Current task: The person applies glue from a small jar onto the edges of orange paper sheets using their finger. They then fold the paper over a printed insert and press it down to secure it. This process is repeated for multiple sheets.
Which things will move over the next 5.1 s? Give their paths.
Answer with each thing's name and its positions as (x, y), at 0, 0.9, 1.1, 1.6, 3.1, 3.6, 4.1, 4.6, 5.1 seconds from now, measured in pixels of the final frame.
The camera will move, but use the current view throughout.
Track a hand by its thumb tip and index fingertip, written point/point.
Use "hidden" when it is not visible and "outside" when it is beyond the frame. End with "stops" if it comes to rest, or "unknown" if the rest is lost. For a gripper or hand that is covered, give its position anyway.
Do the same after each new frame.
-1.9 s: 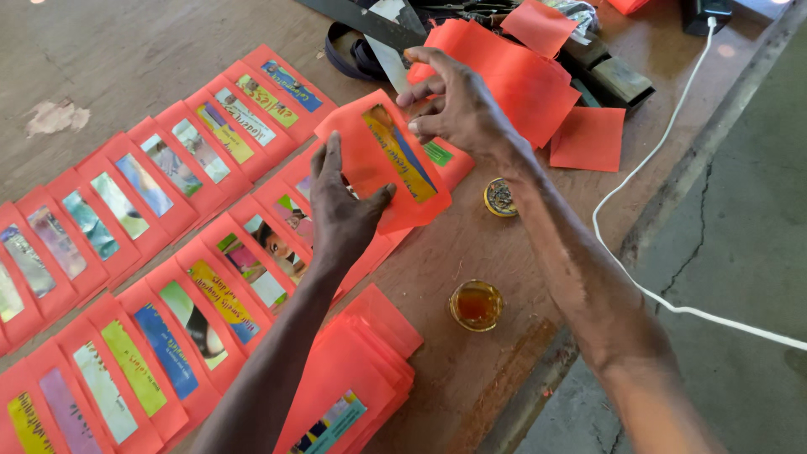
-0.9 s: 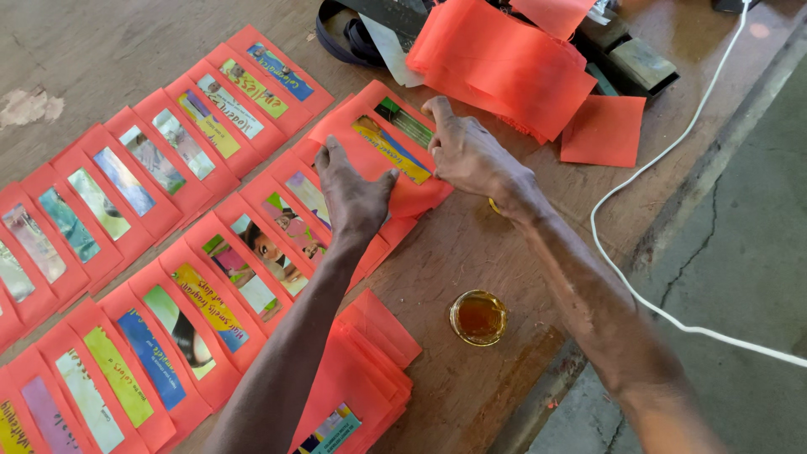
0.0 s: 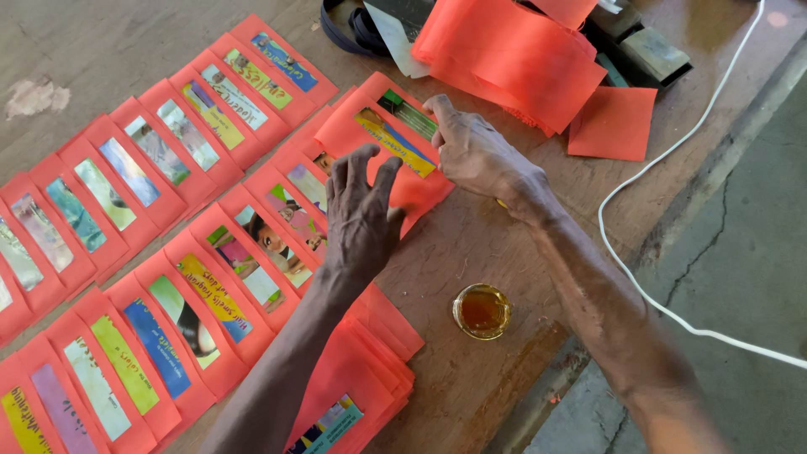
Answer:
orange sheet with teal patterned strip: (317, 406) (317, 406) (317, 406) (317, 406) (317, 401) outside outside outside (457, 434)
left hand: (395, 212)/(396, 159) (348, 168)/(333, 145) (306, 108)/(289, 106) (408, 184)/(414, 152) (323, 377)/(314, 360) (300, 405)/(284, 387) outside outside/(479, 418) (457, 438)/(474, 384)
right hand: (447, 145)/(430, 108) (454, 145)/(432, 108) (452, 143)/(432, 108) (448, 140)/(431, 111) (426, 428)/(408, 388) (409, 396)/(377, 350) (512, 385)/(488, 313) (516, 332)/(492, 284) (535, 367)/(515, 325)

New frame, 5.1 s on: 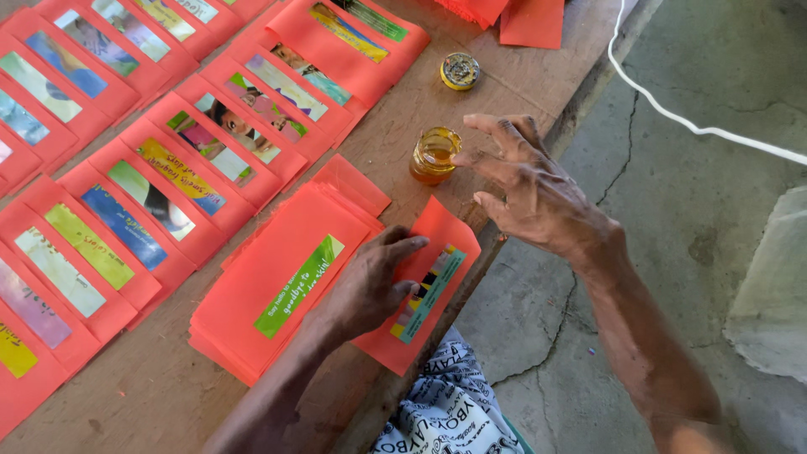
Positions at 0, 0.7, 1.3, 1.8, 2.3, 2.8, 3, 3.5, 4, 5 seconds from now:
orange sheet with teal patterned strip: (415, 285) (405, 287) (405, 284) (404, 286) (404, 287) (403, 287) (402, 288) (382, 223) (291, 57) (303, 54)
left hand: (415, 286)/(427, 238) (395, 288)/(410, 241) (394, 285)/(408, 238) (389, 283)/(407, 243) (389, 285)/(407, 243) (386, 286)/(406, 243) (388, 286)/(406, 245) (351, 249)/(373, 205) (305, 117)/(249, 15) (325, 84)/(259, 33)
right hand: (473, 199)/(455, 160) (459, 336)/(459, 252) (453, 377)/(416, 298) (439, 378)/(421, 309) (459, 335)/(442, 244) (444, 381)/(389, 319) (438, 388)/(388, 329) (478, 235)/(492, 136) outside outside

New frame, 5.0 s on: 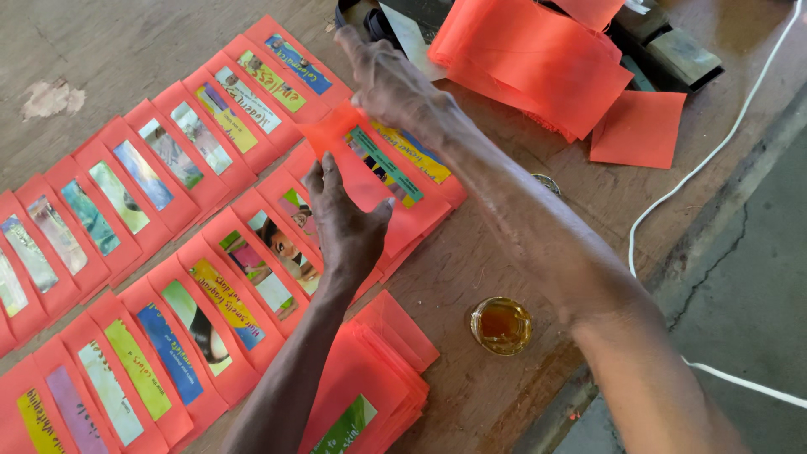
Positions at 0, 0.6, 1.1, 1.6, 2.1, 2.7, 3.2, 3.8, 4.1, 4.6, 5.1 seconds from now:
orange sheet with teal patterned strip: (368, 174) (368, 179) (376, 199) stops
orange sheet with green text strip: (333, 414) (333, 414) (333, 414) (333, 414) (320, 449) outside outside outside outside outside outside
left hand: (389, 200)/(323, 152) (390, 205)/(320, 162) (363, 221)/(298, 144) (350, 333)/(339, 301) (326, 368)/(320, 341) (304, 415)/(325, 396) (328, 415)/(324, 405) outside outside/(489, 438) outside/(483, 411) (457, 452)/(478, 401)
right hand: (358, 93)/(348, 44) (390, 151)/(396, 141) (383, 143)/(391, 120) (409, 277)/(382, 230) (430, 397)/(408, 359) (421, 389)/(394, 355) (421, 424)/(393, 369) (528, 360)/(514, 300) (562, 365)/(531, 313) outside outside/(536, 407)

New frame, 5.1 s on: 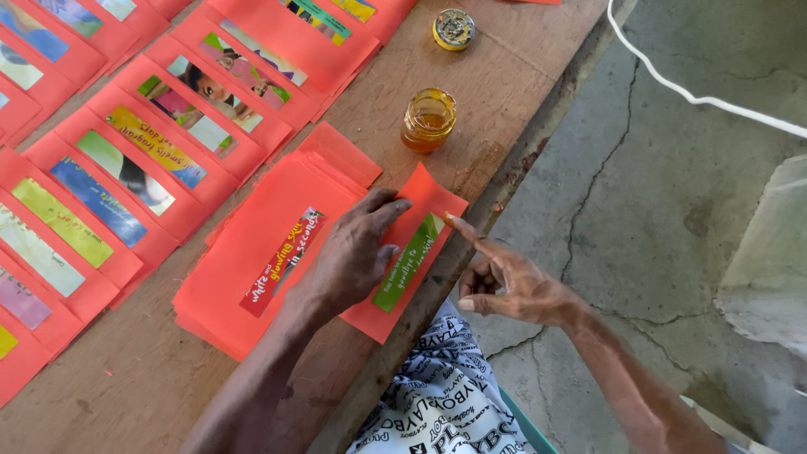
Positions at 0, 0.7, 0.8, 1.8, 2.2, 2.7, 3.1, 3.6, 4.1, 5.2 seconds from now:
orange sheet with green text strip: (398, 253) (399, 253) (399, 253) (398, 256) (398, 254) (398, 255) (373, 202) outside (255, 22) (252, 14)
left hand: (393, 251)/(407, 203) (394, 252)/(406, 203) (394, 252)/(406, 203) (395, 255)/(407, 207) (393, 254)/(408, 206) (393, 253)/(415, 213) (352, 229)/(362, 184) (284, 86)/outside (284, 63)/(204, 4) (285, 50)/outside
right hand: (458, 306)/(457, 217) (454, 340)/(408, 276) (448, 345)/(400, 285) (466, 296)/(431, 210) (443, 348)/(387, 291) (453, 273)/(450, 212) (446, 156)/(462, 72) outside outside outside

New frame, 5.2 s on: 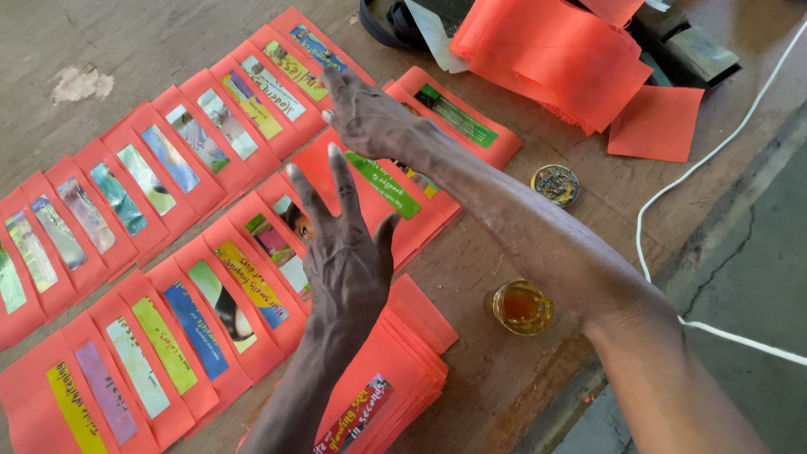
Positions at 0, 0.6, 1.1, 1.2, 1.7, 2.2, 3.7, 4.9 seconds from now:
orange sheet with red text strip: (349, 399) (349, 399) (349, 399) (353, 390) (348, 410) (355, 451) (484, 423) (475, 408)
left hand: (392, 220)/(323, 147) (404, 301)/(342, 236) (360, 356)/(344, 316) (355, 365)/(346, 326) (334, 382)/(345, 375) (329, 452)/(315, 397) (484, 443)/(495, 380) (467, 424)/(491, 360)
right hand: (326, 114)/(328, 81) (351, 184)/(343, 127) (425, 340)/(407, 283) (424, 349)/(409, 292) (438, 352)/(402, 305) (426, 379)/(379, 332) (572, 350)/(550, 297) outside/(545, 367)

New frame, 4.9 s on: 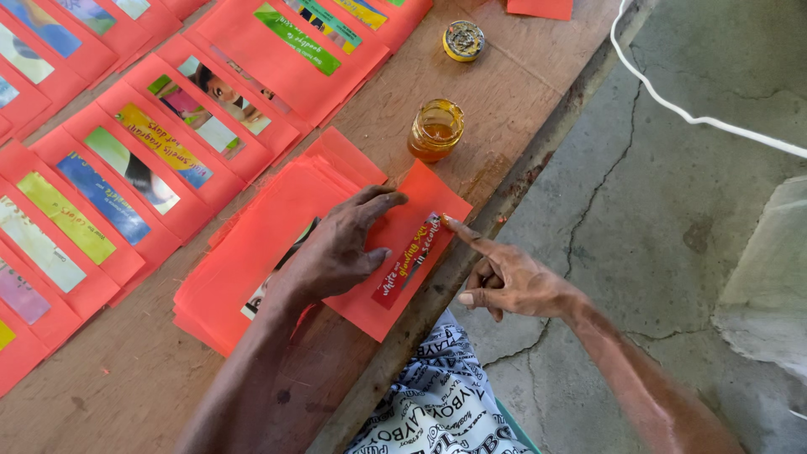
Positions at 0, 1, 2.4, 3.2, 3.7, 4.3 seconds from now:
orange sheet with red text strip: (392, 248) (391, 254) (391, 254) (312, 122) (231, 34) (236, 49)
left hand: (384, 256)/(402, 196) (380, 259)/(398, 197) (375, 255)/(405, 199) (321, 181)/(262, 85) (256, 74)/(164, 1) (257, 80)/(177, 25)
right hand: (459, 302)/(451, 213) (455, 315)/(442, 231) (422, 337)/(400, 268) (350, 30)/outside outside outside

